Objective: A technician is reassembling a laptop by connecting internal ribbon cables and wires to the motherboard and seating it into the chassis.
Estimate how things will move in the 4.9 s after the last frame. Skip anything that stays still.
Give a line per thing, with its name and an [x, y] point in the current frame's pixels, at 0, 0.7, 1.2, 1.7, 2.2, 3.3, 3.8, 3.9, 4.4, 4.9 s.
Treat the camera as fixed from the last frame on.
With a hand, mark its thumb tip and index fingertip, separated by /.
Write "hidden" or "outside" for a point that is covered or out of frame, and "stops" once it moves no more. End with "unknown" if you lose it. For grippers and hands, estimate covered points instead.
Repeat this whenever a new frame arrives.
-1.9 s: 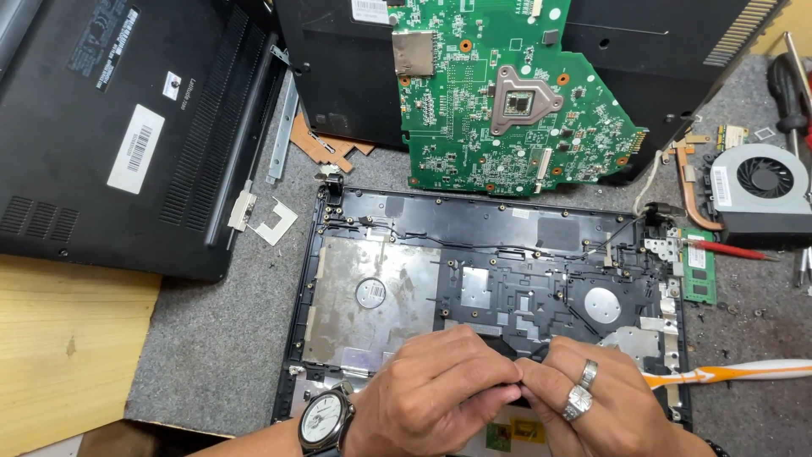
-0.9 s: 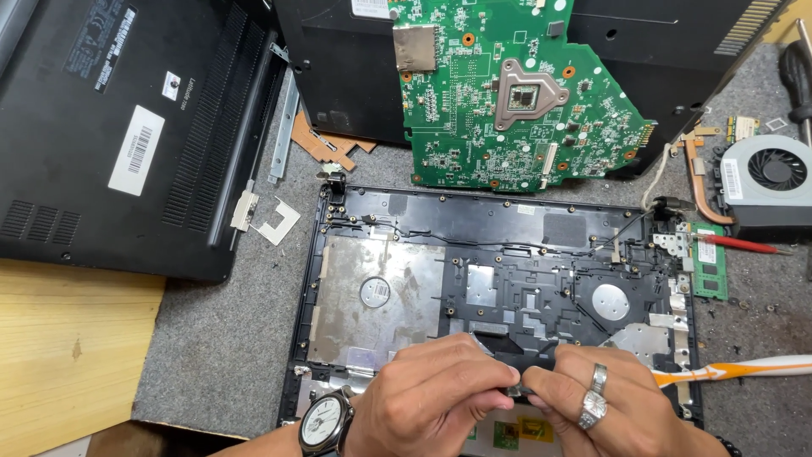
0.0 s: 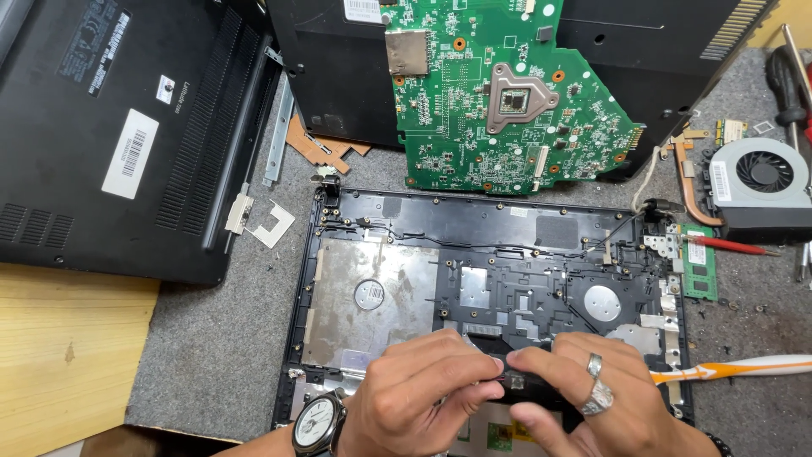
power jack cable with white plug: [515, 382] [517, 395] [518, 405] [504, 390] [505, 389] [502, 391] [501, 403] stops
left hand: [498, 388]/[495, 371] [500, 402]/[500, 394] [508, 407]/[499, 406] [476, 391]/[479, 385] [493, 397]/[489, 377] [498, 396]/[495, 377] [500, 402]/[507, 393] [500, 402]/[504, 390] [497, 397]/[496, 381] [501, 399]/[502, 386]
right hand: [519, 409]/[517, 356] [508, 399]/[513, 382] [514, 408]/[535, 403] [527, 394]/[529, 382] [529, 395]/[517, 378] [519, 393]/[514, 381] [515, 403]/[504, 389] [514, 401]/[506, 390] [518, 391]/[511, 380] [508, 400]/[505, 386]

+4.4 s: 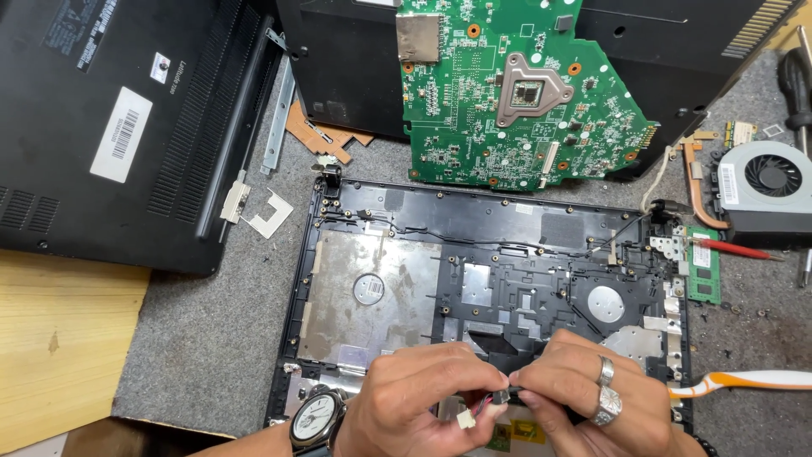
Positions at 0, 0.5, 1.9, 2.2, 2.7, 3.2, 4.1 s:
power jack cable with white plug: [505, 397] [503, 403] [501, 391] [502, 394] [506, 371] [500, 376] [512, 365]
left hand: [504, 400]/[503, 383] [506, 401]/[508, 388] [502, 398]/[502, 376] [505, 399]/[505, 377] [507, 386]/[503, 354] [501, 384]/[495, 368] [498, 378]/[487, 362]
right hand: [525, 394]/[517, 382] [513, 402]/[510, 388] [520, 391]/[515, 379] [516, 397]/[508, 380] [529, 380]/[524, 370] [524, 376]/[523, 368] [556, 354]/[551, 355]

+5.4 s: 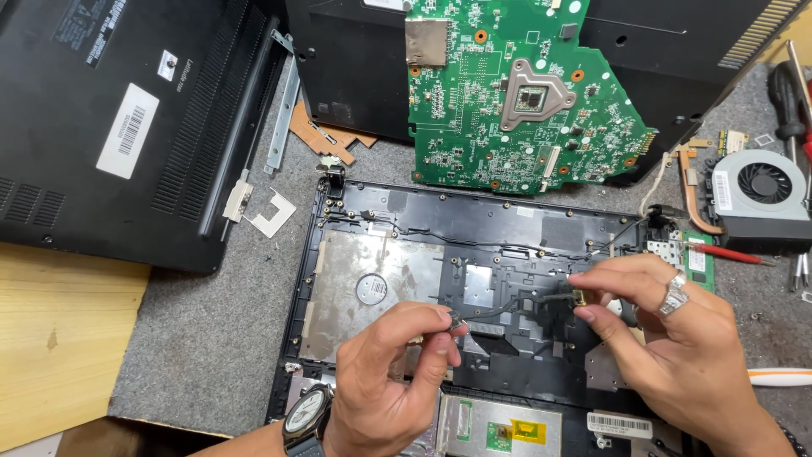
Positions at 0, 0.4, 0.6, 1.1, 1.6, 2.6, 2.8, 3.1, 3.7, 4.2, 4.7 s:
green laptop motherboard: [511, 91] [511, 91] [511, 91] [511, 91] [511, 91] [530, 191] [518, 278] [488, 296] [467, 292] [463, 304] [464, 310]
power jack cable with white plug: [514, 305] [518, 324] [599, 328] [606, 285] [569, 297] [613, 290] [630, 283] [583, 316] [509, 386] [572, 309] [537, 337]
left hand: [441, 335]/[444, 324] [478, 373]/[481, 355] [509, 432]/[525, 411] [481, 359]/[499, 358] [473, 361]/[492, 359] [443, 179]/[447, 172] [411, 248]/[429, 239] [387, 289]/[408, 293] [395, 278]/[403, 265] [397, 301]/[394, 220] [401, 292]/[410, 220]
right hand: [580, 308]/[574, 286] [566, 333]/[570, 288] [519, 423]/[504, 381] [625, 282]/[616, 283] [585, 294]/[581, 292] [616, 286]/[615, 288] [634, 283]/[632, 280] [598, 309]/[581, 303] [532, 384]/[512, 374] [589, 304]/[586, 301] [552, 333]/[553, 334]

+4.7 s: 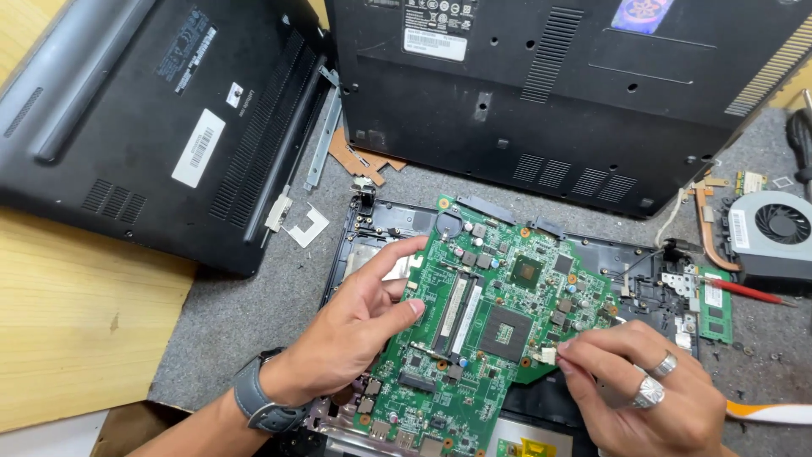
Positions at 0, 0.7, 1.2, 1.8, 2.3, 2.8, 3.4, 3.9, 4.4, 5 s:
green laptop motherboard: [482, 325] [457, 261] [464, 298] [431, 313] [461, 313] [496, 339] [509, 383] [473, 405] [478, 407] [465, 406]
power jack cable with white plug: [551, 355] [556, 355] [624, 328] [572, 338] [625, 326] [614, 313] [610, 330] [544, 382] [537, 349] [515, 347]
left hand: [424, 304]/[436, 238] [405, 286]/[386, 216] [379, 272]/[372, 243] [366, 260]/[332, 282] [394, 365]/[412, 272] [370, 345]/[411, 283] [413, 368]/[450, 286] [506, 355]/[450, 346] [519, 349]/[530, 338] [488, 339]/[490, 355]
right hand: [565, 353]/[567, 353] [568, 350]/[571, 348] [633, 320]/[644, 326] [593, 334]/[583, 337] [624, 333]/[618, 328] [616, 323]/[613, 314] [617, 320]/[611, 320] [548, 380]/[542, 377] [545, 349]/[551, 348] [524, 347]/[525, 347]

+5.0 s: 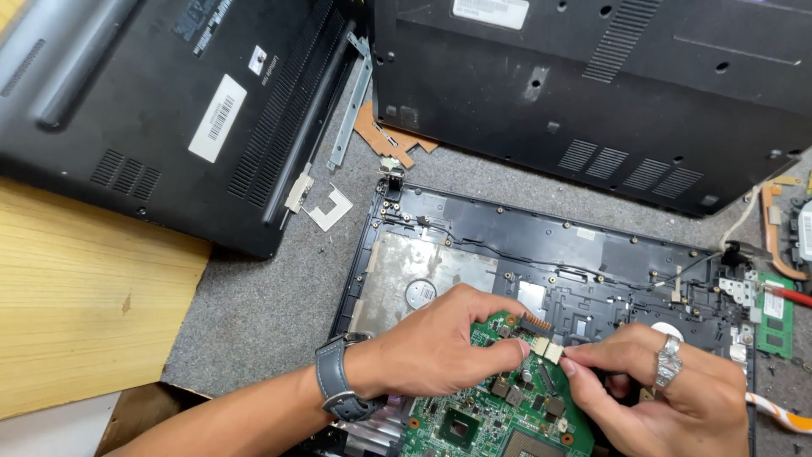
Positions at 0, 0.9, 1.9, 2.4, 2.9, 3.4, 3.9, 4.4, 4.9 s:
green laptop motherboard: [497, 413] [497, 416] [504, 420] stops
power jack cable with white plug: [556, 353] [550, 353] [580, 380] [639, 391] [589, 377] [561, 357] [578, 367] [578, 365] [583, 370]
left hand: [528, 343]/[528, 360] [533, 350]/[537, 330] [535, 358]/[529, 364] [531, 361]/[528, 362] [530, 356]/[527, 354] [534, 349]/[530, 345] stops
right hand: [566, 354]/[567, 354] [561, 360]/[565, 368] [602, 382]/[585, 376] [636, 387]/[659, 398] [610, 382]/[601, 376] [563, 368]/[575, 370] [554, 371]/[593, 363] [548, 368]/[588, 355] [549, 367]/[587, 353]

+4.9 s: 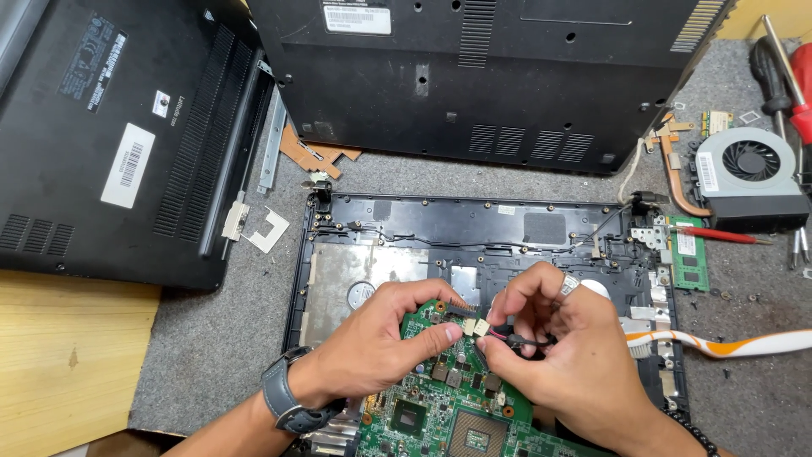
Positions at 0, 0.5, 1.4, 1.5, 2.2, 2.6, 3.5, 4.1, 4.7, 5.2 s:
green laptop motherboard: [447, 399] [446, 400] [442, 401] [442, 401] [440, 402] [442, 403] [424, 408] [434, 393] [452, 400] [453, 410]
power jack cable with white plug: [510, 336] [505, 334] [472, 330] [471, 329] [469, 329] [470, 332] [487, 354] [490, 329] [499, 322] [505, 338]
left hand: [462, 327]/[466, 320] [462, 326]/[466, 319] [456, 325]/[457, 324] [457, 325]/[460, 324] [460, 328]/[463, 325] [461, 331]/[464, 325] [433, 339]/[447, 338] [430, 321]/[445, 313] [440, 330]/[451, 325] [447, 342]/[457, 339]
right hand: [481, 340]/[510, 320] [480, 340]/[495, 325] [485, 333]/[494, 324] [483, 331]/[495, 324] [478, 330]/[489, 324] [480, 335]/[491, 326] [519, 361]/[513, 355] [536, 335]/[516, 306] [536, 320]/[528, 325] [542, 334]/[533, 327]

